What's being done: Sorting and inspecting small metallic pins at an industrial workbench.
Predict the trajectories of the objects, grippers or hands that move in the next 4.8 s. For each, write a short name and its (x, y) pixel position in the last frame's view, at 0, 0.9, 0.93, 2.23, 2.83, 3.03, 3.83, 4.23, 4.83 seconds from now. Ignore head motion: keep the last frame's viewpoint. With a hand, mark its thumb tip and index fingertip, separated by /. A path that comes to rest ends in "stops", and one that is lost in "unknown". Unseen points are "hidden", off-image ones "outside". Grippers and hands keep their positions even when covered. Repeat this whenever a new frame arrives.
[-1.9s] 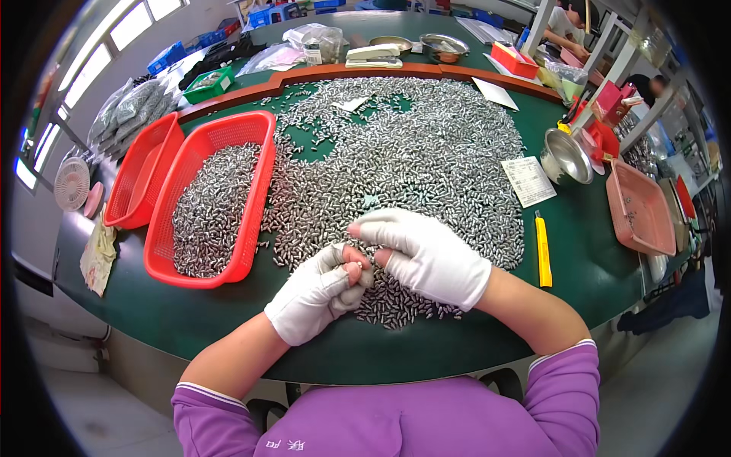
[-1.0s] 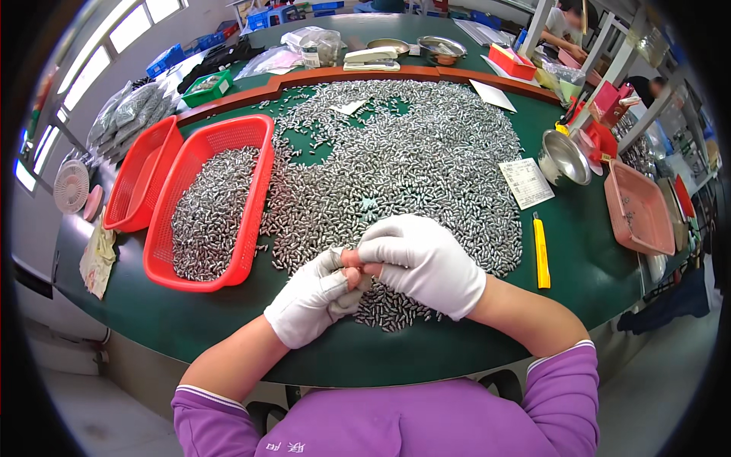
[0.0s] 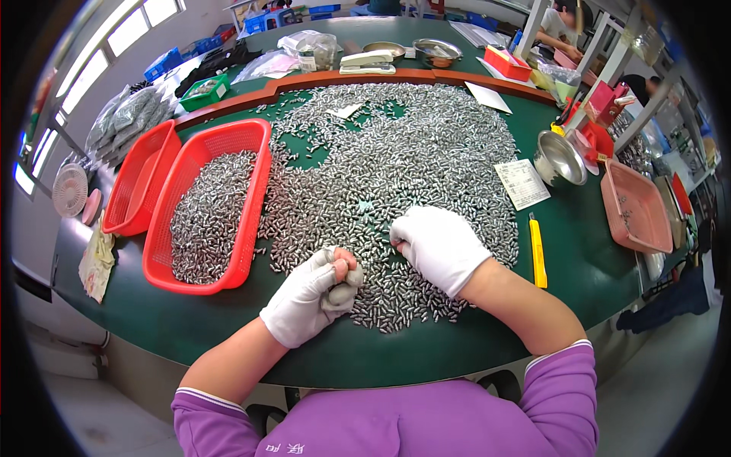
left hand: (341, 261)/(348, 265) (346, 268)/(356, 268) (346, 267)/(356, 268) (343, 262)/(351, 264) (352, 277)/(355, 264) (355, 276)/(356, 268) (348, 272)/(356, 271) (342, 267)/(355, 270) (331, 258)/(347, 264)
right hand: (401, 246)/(403, 241) (383, 244)/(366, 220) (385, 247)/(374, 227) (423, 261)/(424, 248) (366, 273)/(360, 261) (366, 271)/(355, 252) (371, 267)/(366, 256) (441, 175)/(446, 167) (474, 147)/(469, 134)

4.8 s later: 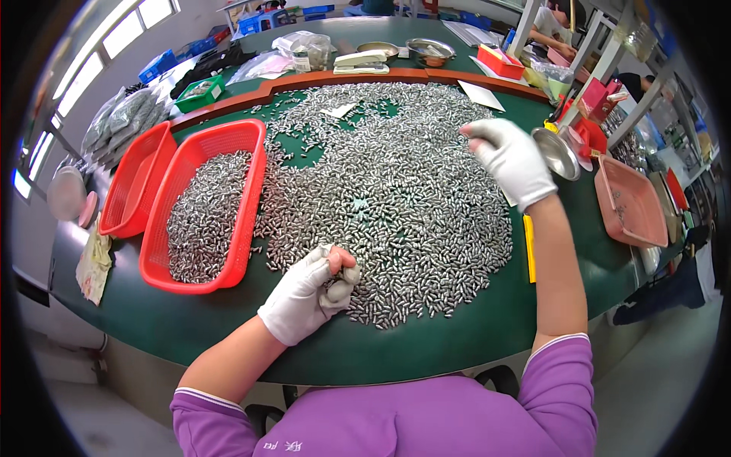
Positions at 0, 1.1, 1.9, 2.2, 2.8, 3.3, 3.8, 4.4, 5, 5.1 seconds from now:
handful of small metal pins: (340, 270) (346, 268) (352, 265) (351, 265) (356, 270) (348, 271) (355, 273) (348, 273) (353, 267) (351, 267)
left hand: (329, 254)/(344, 261) (341, 258)/(349, 258) (348, 267)/(350, 262) (345, 266)/(352, 262) (349, 270)/(355, 267) (342, 261)/(355, 265) (349, 276)/(360, 269) (342, 264)/(355, 267) (348, 275)/(355, 261) (346, 275)/(358, 260)
right hand: (470, 144)/(464, 131) (374, 248)/(369, 240) (388, 244)/(382, 230) (379, 241)/(384, 233) (372, 261)/(369, 246) (387, 242)/(393, 236) (360, 271)/(355, 263) (388, 238)/(394, 231) (361, 267)/(356, 259) (365, 259)/(357, 250)

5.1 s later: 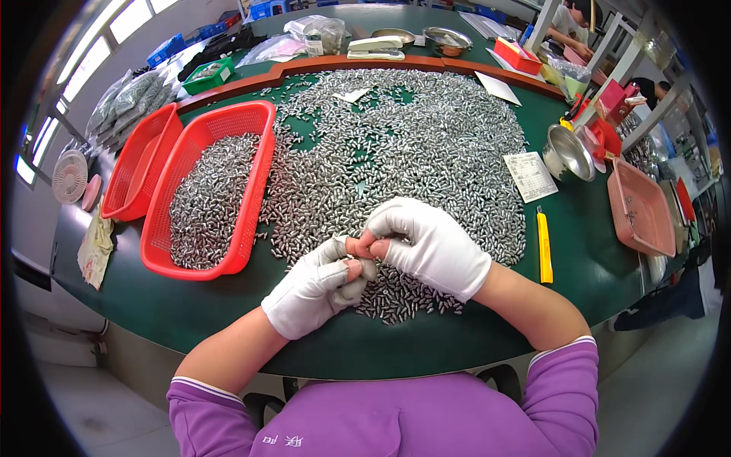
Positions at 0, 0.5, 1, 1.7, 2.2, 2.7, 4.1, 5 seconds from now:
left hand: (353, 267)/(365, 251) (348, 255)/(372, 237) (355, 259)/(364, 256) (350, 256)/(365, 253) stops
right hand: (373, 251)/(365, 241) (379, 244)/(375, 232) (369, 262)/(361, 246) (382, 240)/(383, 229) (380, 246)/(363, 221) (398, 233)/(403, 224) (390, 238)/(392, 228) (391, 242)/(390, 229)

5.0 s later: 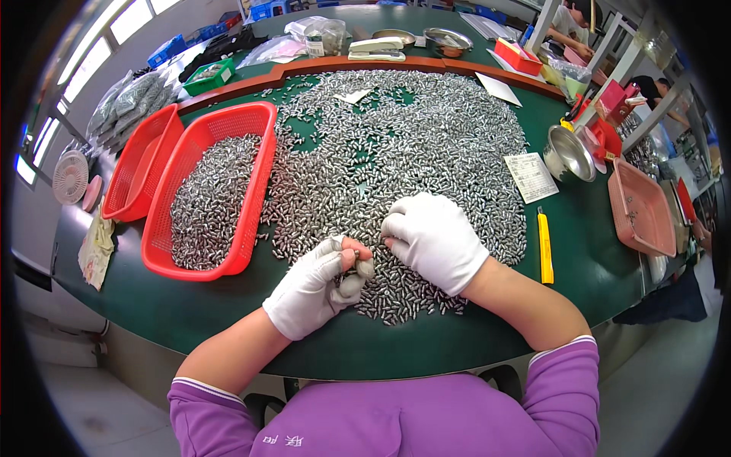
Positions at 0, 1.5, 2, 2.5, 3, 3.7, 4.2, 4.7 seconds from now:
right hand: (393, 242)/(391, 230) (381, 245)/(383, 234) (376, 258)/(373, 241) (389, 242)/(388, 232) (372, 264)/(366, 248) (392, 243)/(392, 234) (372, 260)/(365, 248) (380, 253)/(370, 224)

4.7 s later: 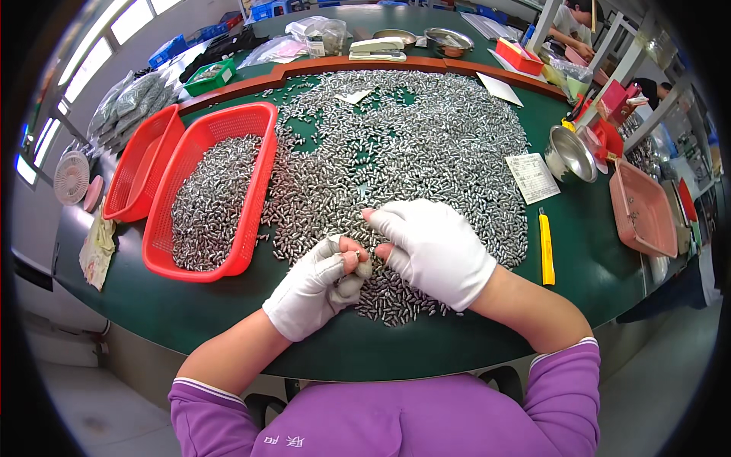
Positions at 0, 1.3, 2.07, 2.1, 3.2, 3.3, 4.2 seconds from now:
right hand: (381, 254)/(371, 225) (390, 245)/(384, 227) (382, 255)/(386, 244) (379, 258)/(382, 246) (392, 249)/(395, 239) (393, 248)/(395, 238) (386, 245)/(377, 230)

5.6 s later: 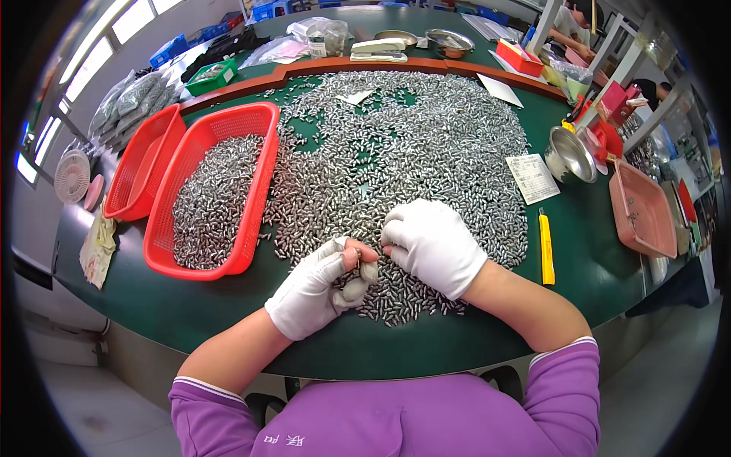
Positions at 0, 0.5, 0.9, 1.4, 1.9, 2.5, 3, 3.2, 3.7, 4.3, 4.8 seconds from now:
left hand: (350, 251)/(367, 255) (355, 264)/(370, 257) (356, 259)/(367, 258) (358, 263)/(371, 254) (354, 256)/(362, 260) (358, 262)/(368, 254) (359, 260)/(365, 257) (355, 257)/(365, 257) (356, 260)/(368, 252) (360, 261)/(361, 256) (363, 265)/(364, 257)
right hand: (390, 249)/(392, 240) (377, 273)/(378, 250) (390, 247)/(387, 232) (385, 245)/(384, 234) (390, 251)/(384, 235) (383, 242)/(390, 232) (380, 253)/(375, 238) (389, 255)/(389, 243) (387, 243)/(391, 233) (376, 258)/(375, 250) (374, 269)/(366, 256)

